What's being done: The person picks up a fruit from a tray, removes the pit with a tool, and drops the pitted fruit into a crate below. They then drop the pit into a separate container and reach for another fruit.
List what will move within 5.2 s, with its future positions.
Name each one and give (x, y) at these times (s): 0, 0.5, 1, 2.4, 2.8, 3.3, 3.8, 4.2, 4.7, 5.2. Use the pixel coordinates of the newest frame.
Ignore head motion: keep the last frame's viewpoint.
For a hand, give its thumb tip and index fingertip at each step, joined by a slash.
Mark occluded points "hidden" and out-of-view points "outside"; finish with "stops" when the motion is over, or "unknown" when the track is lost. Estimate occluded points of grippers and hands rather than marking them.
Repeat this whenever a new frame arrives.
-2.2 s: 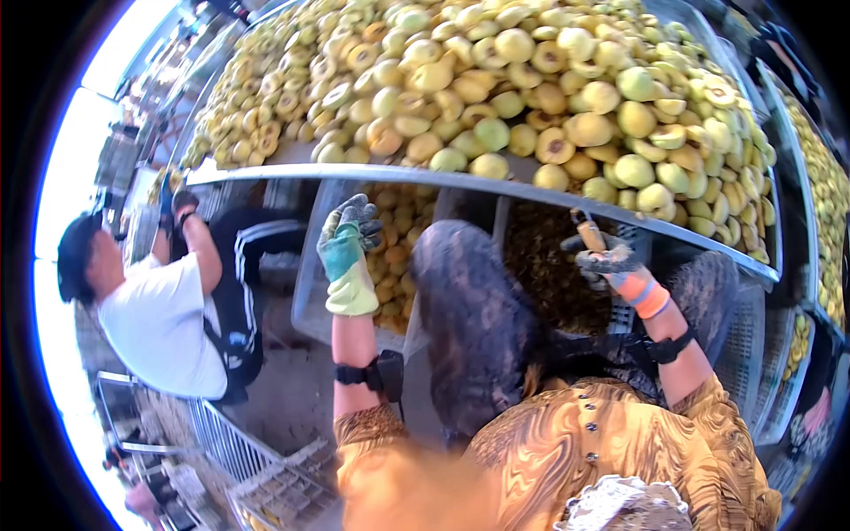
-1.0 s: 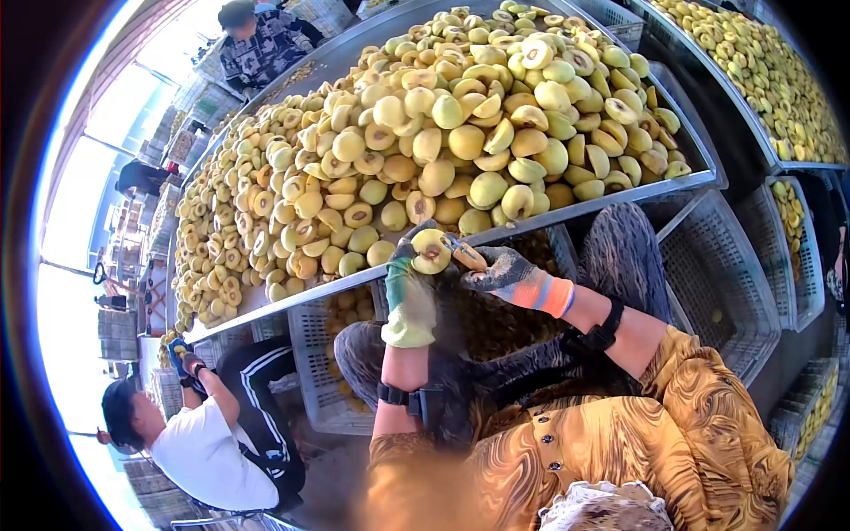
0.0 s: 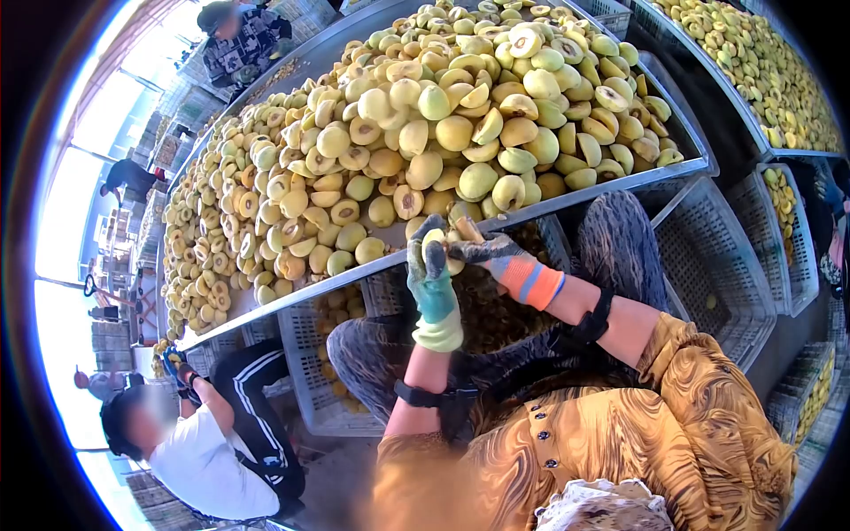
wooden-handled pitting knife: (467, 231) (465, 226) (465, 248) (468, 226) (465, 252) (467, 262) (468, 263) (468, 270) (462, 262) (463, 265)
yellow-green peach half: (437, 248) (445, 249) (426, 257) (453, 256) (431, 255) (429, 256) (428, 257) (427, 257) (426, 258) (443, 263)
left hand: (431, 241)/(433, 223) (438, 235)/(446, 229) (386, 240)/(418, 230) (430, 233)/(443, 227) (396, 236)/(419, 227) (435, 233)/(435, 230) (422, 242)/(433, 246) (441, 237)/(442, 246) (435, 242)/(429, 233) (420, 236)/(439, 232)
right hand: (456, 243)/(447, 233) (459, 252)/(453, 226) (464, 267)/(453, 247) (467, 249)/(457, 230) (468, 271)/(453, 250) (471, 286)/(459, 263) (464, 287)/(457, 275) (465, 297)/(454, 278) (461, 287)/(449, 273) (476, 288)/(465, 271)

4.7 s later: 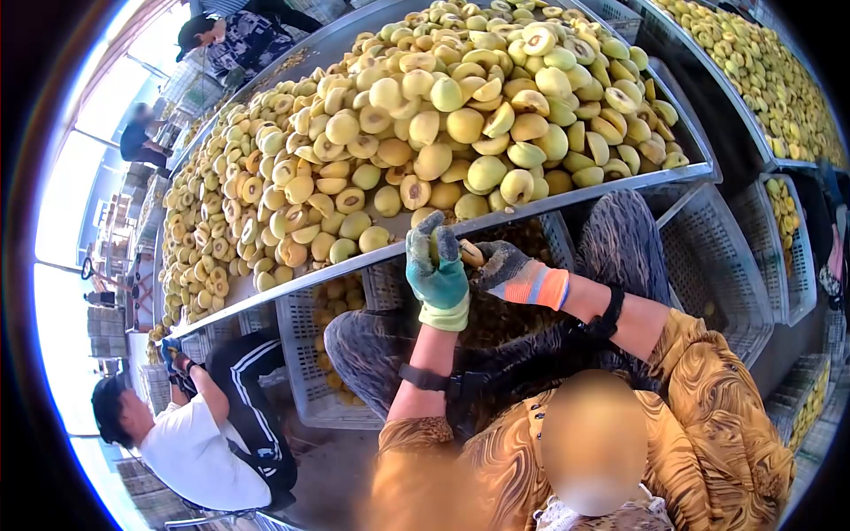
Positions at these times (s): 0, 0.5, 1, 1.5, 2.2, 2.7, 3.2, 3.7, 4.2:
wooden-handled pitting knife: (469, 252) (470, 255) (474, 253) (475, 268) (479, 269) (477, 274) (474, 327) (456, 290) (464, 263)
yellow-green peach half: (434, 246) (450, 253) (441, 242) (455, 263) (445, 244) (444, 250) (422, 275) (400, 298) hidden
left hand: (444, 230)/(438, 220) (429, 224)/(447, 221) (452, 223)/(447, 218) (461, 239)/(464, 232) (458, 228)/(458, 232) (468, 241)/(471, 231) (469, 296)/(475, 296) (385, 282)/(375, 267) (340, 247)/(323, 233)
right hand: (466, 277)/(455, 263) (482, 279)/(472, 262) (481, 276)/(469, 261) (484, 300)/(497, 295) (482, 298)/(489, 293) (493, 302)/(494, 308) (496, 333)/(502, 357) (455, 310)/(456, 307) (464, 288)/(455, 272)

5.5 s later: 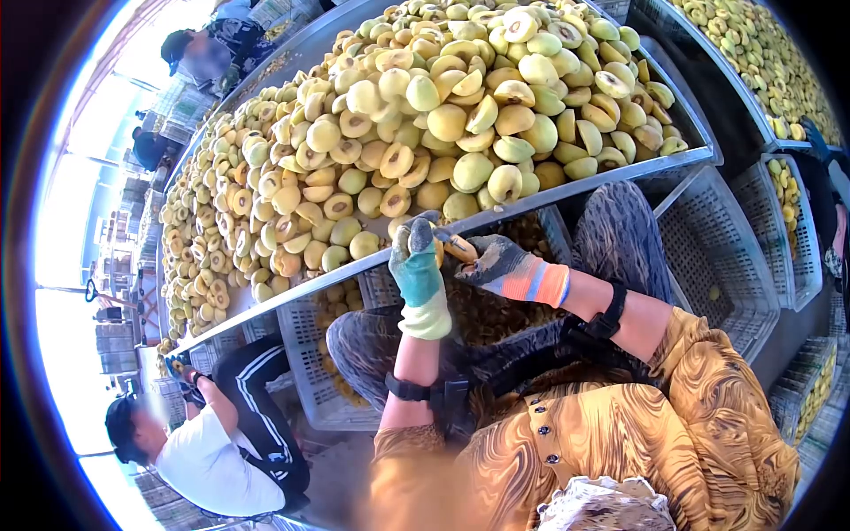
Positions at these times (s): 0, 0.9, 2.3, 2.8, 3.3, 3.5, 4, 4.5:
wooden-handled pitting knife: (458, 247) (468, 262) (473, 256) (464, 255) (462, 248) (456, 252) (471, 259) (474, 270)
left hand: (420, 222)/(429, 218) (449, 232)/(445, 229) (461, 238)/(434, 211) (435, 227)/(441, 219) (406, 232)/(428, 219) (415, 230)/(420, 216) (451, 222)/(453, 226) (447, 236)/(451, 232)
right hand: (456, 276)/(442, 252) (470, 286)/(458, 270) (457, 283)/(441, 255) (467, 287)/(460, 272) (466, 282)/(452, 254) (459, 286)/(445, 257) (477, 284)/(473, 268) (491, 298)/(487, 303)

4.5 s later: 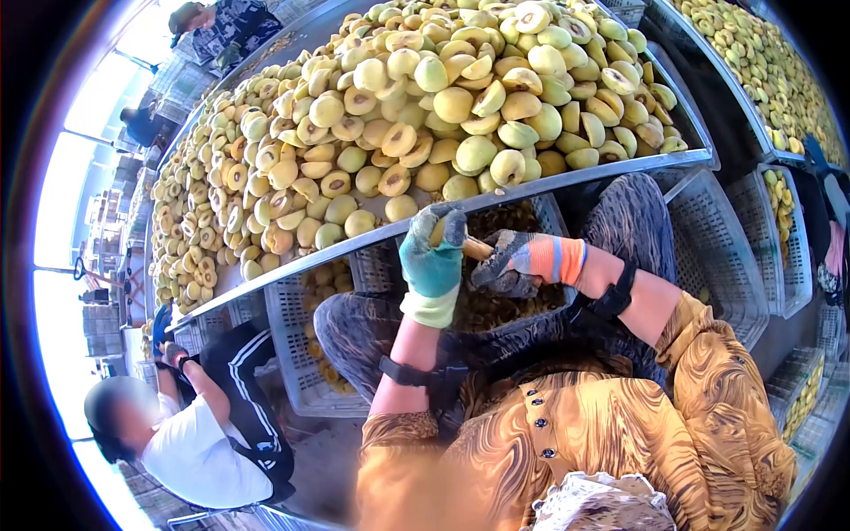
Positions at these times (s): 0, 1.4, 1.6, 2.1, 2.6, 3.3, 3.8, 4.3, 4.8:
wooden-handled pitting knife: (475, 248) (470, 231) (467, 236) (468, 244) (479, 250) (482, 230) (483, 185) (467, 203) (460, 223)
orange-yellow peach half: hidden hidden hidden hidden hidden hidden (441, 183) (440, 232) (427, 225)
left hand: (450, 212)/(453, 209) (299, 274)/(290, 272) (298, 271)/(280, 261) (428, 16)/(397, 4) (406, 76)/(392, 72) (404, 174)/(398, 135) (429, 163)/(406, 157) (399, 213)/(414, 206) (396, 217)/(409, 193)
right hand: (493, 277)/(488, 283) (467, 258)/(463, 252) (466, 265)/(465, 261) (469, 261)/(457, 250) (487, 269)/(476, 259) (488, 252)/(475, 239) (478, 210)/(467, 196) (463, 231)/(452, 213) (450, 238)/(443, 236)

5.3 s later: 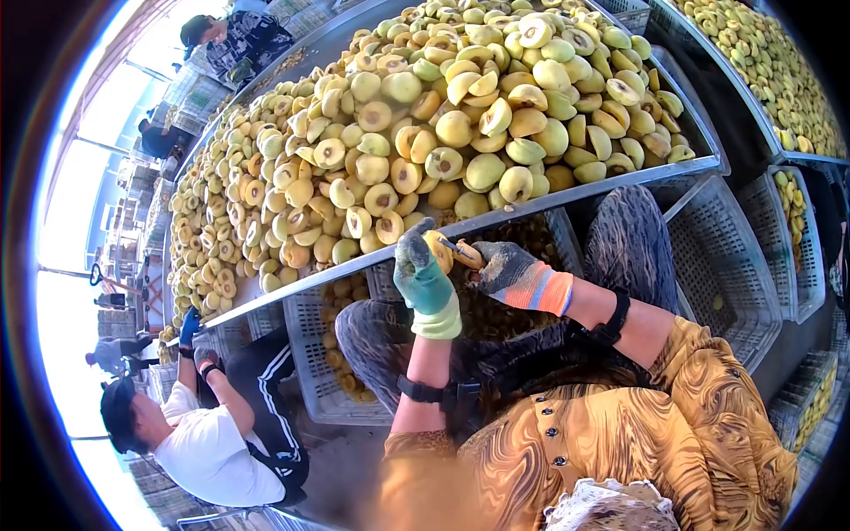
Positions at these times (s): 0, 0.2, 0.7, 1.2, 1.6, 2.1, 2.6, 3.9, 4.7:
wooden-handled pitting knife: (465, 254) (464, 262) (473, 263) (474, 228) (470, 220) (462, 257) (466, 251) (477, 287) (481, 321)
orange-yellow peach half: (437, 252) (440, 251) (439, 247) (424, 245) (439, 242) (420, 255) (433, 250) (442, 272) (457, 301)
left hand: (414, 238)/(426, 225) (425, 236)/(433, 232) (449, 226)/(440, 234) (392, 232)/(411, 217) (406, 233)/(426, 217) (395, 238)/(407, 225) (444, 237)/(429, 224) (462, 256)/(453, 249) (459, 272)/(471, 272)
right hand: (473, 280)/(463, 256) (470, 285)/(460, 269) (467, 279)/(462, 273) (464, 256)/(456, 239) (463, 246)/(453, 236) (466, 279)/(448, 252) (463, 281)/(451, 257) (470, 309)/(486, 310) (491, 327)/(510, 336)

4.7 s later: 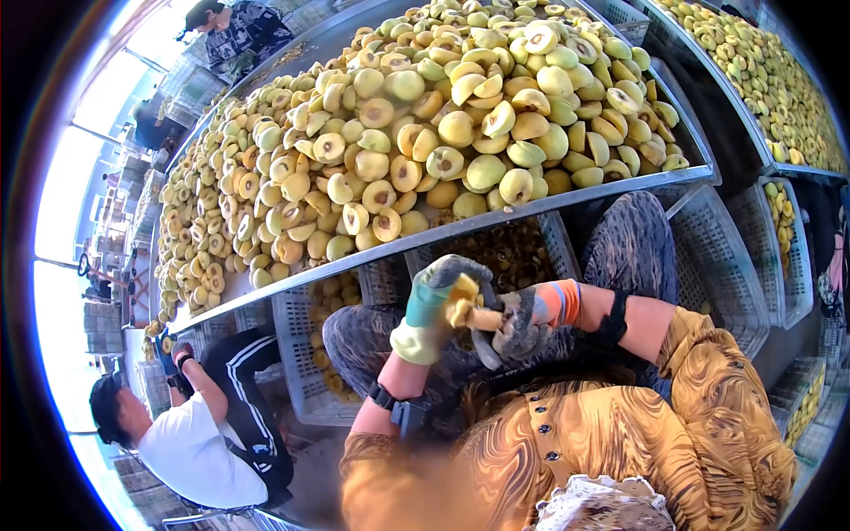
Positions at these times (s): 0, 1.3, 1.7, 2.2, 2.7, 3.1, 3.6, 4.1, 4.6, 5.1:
wooden-handled pitting knife: (483, 319) (496, 233) (474, 269) (478, 275) (477, 250) (480, 249) (485, 236) (483, 231) (478, 218) (471, 252)
yellow peach half with dark pit: (414, 223) (435, 187) (439, 239) (440, 251) (437, 251) (453, 258) (454, 255) (465, 265) (459, 267) (425, 256)
left hand: (464, 268)/(474, 270) (441, 185)/(427, 173) (444, 232)/(442, 217) (462, 255)/(446, 233) (434, 233)/(433, 219) (438, 235)/(447, 234) (446, 229)/(448, 224) (452, 233)/(459, 237) (442, 238)/(451, 235) (391, 231)/(424, 227)
right hand: (494, 324)/(512, 333) (490, 260)/(477, 247) (467, 298)/(477, 299) (470, 300)/(482, 310) (475, 274)/(463, 253) (478, 277)/(467, 256) (484, 262)/(469, 238) (478, 261)/(467, 231) (471, 246)/(462, 234) (469, 279)/(455, 261)

